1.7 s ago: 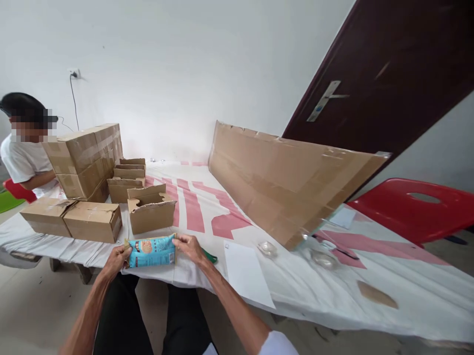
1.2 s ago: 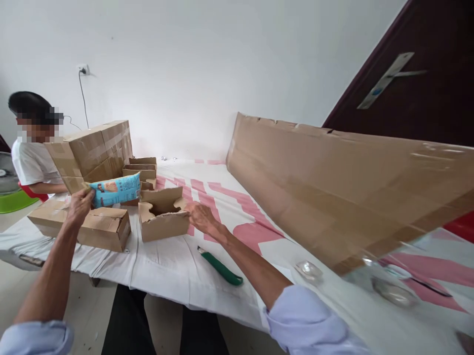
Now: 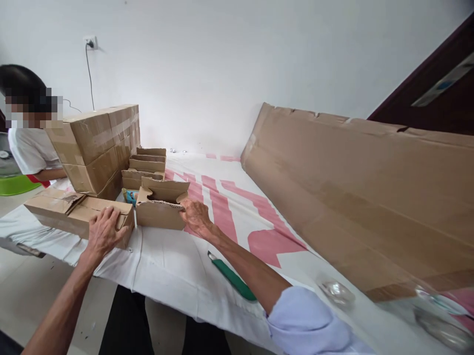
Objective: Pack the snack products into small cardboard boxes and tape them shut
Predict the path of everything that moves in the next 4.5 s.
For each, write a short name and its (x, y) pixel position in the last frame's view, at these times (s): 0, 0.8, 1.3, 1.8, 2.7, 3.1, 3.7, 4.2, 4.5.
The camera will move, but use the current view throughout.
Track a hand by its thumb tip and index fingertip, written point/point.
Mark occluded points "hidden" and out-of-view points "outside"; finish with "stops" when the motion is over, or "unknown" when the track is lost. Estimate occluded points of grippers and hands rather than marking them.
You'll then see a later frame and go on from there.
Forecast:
small open cardboard box: (161, 205) (132, 200) (136, 184) (151, 166) (147, 171) stops
small taped cardboard box: (104, 221) (99, 222) (99, 222) (99, 222) (139, 242) (146, 247) (173, 261) (184, 266) (190, 264)
small white sticker: hidden hidden hidden hidden hidden hidden (146, 253) (155, 264) hidden
left hand: (124, 227)/(124, 215) (152, 228)/(140, 209) (157, 207)/(139, 193) (177, 181)/(174, 179) (131, 250)/(144, 216) (115, 265)/(114, 219) (157, 289)/(144, 236) (161, 308)/(146, 250) (171, 308)/(158, 249)
right hand: (184, 212)/(181, 213) (150, 218)/(146, 204) (187, 269)/(181, 261) (188, 269)/(183, 264) (198, 260)/(194, 253) (227, 269)/(227, 261) (229, 278)/(230, 275) (226, 257)/(221, 249) (161, 282)/(152, 279)

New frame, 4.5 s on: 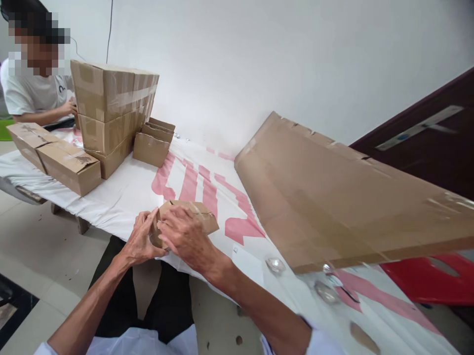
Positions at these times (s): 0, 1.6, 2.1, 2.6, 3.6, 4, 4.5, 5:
small taped cardboard box: (187, 222) hidden hidden (158, 215) (166, 222) stops
green utility knife: (210, 239) (210, 239) (210, 239) (210, 239) (205, 238) (206, 210) (176, 208) (230, 203)
right hand: (163, 229)/(155, 226) (252, 241)/(246, 245) (245, 246)/(239, 246) (250, 245)/(243, 243) (208, 247)/(210, 248) (212, 213)/(204, 212) (179, 205)/(184, 214) (229, 205)/(224, 207)

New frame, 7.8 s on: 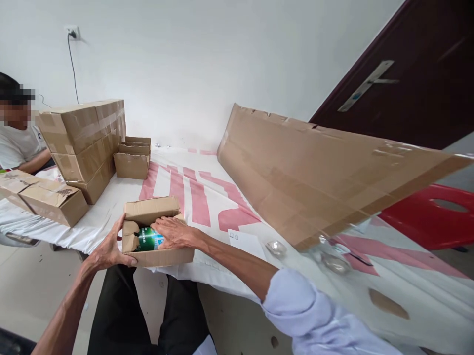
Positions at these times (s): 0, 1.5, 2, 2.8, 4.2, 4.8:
green snack can: (154, 239) (162, 206) (146, 189) (144, 183) (142, 183) (123, 180)
left hand: (138, 259)/(126, 210) (139, 229)/(128, 184) (133, 206)/(124, 188) (146, 194)/(142, 192) (138, 188)/(143, 191) (131, 193)/(119, 183)
right hand: (157, 249)/(155, 234) (170, 214)/(160, 193) (163, 200)/(154, 184) (152, 178)/(144, 176) (151, 180)/(145, 175) (167, 217)/(164, 210)

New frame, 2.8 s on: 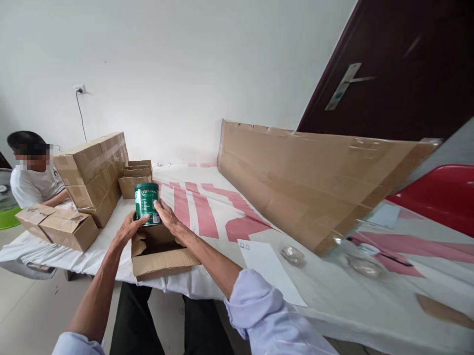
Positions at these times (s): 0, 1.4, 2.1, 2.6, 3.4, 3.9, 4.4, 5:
small taped cardboard box: (163, 252) (163, 252) (167, 247) (166, 245) (139, 207) (136, 201) (132, 195) (132, 195)
small taped cardboard box: (70, 230) (70, 230) (70, 230) (70, 230) (70, 230) (70, 230) (70, 230) (135, 237)
green snack can: (147, 204) (146, 204) (130, 203) (139, 195) (139, 185) hidden hidden hidden
left hand: (150, 214)/(147, 213) (142, 210)/(148, 211) (138, 215)/(126, 206) (144, 200)/(138, 198) unknown
right hand: (153, 199)/(147, 197) (154, 201)/(149, 197) (174, 234)/(170, 228) (178, 230)/(172, 227) (152, 197)/(149, 190) (186, 223)/(182, 213) (214, 257)/(211, 248) (217, 262)/(213, 257)

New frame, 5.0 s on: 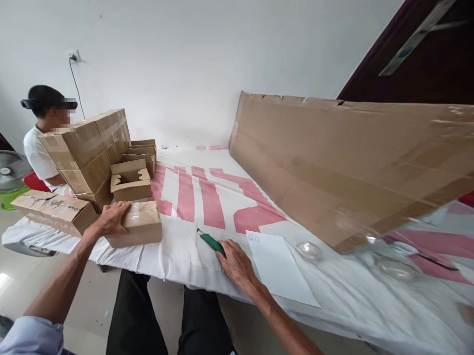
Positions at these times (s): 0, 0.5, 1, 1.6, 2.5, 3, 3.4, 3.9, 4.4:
small taped cardboard box: (135, 223) (151, 228) (173, 236) (177, 238) (177, 225) (158, 232) (152, 236) (160, 244) (159, 245)
small white sticker: hidden hidden (139, 240) hidden hidden (270, 219) (266, 229) (263, 240) (260, 242)
right hand: (219, 251)/(215, 245) (198, 236)/(194, 227) (201, 232)/(198, 226) (166, 242)/(163, 243) (162, 226)/(163, 230) (266, 218)/(265, 225) (265, 232)/(263, 238) (268, 241)/(260, 238) (218, 253)/(219, 250)

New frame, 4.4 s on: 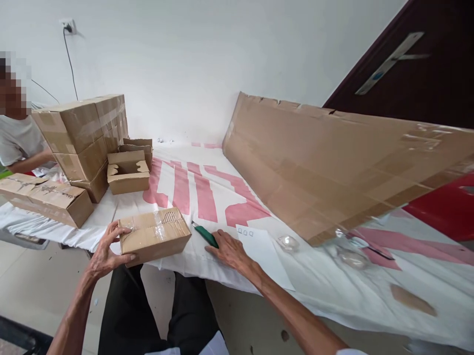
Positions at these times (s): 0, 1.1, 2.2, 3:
green utility knife: (206, 236) (153, 222) (189, 225) hidden
left hand: (133, 254)/(131, 233) (133, 259)/(135, 243) (133, 250)/(137, 239) (134, 232)/(130, 209)
right hand: (210, 243)/(211, 240) (151, 221)/(163, 221) (184, 223)/(180, 216) (173, 233)/(172, 234)

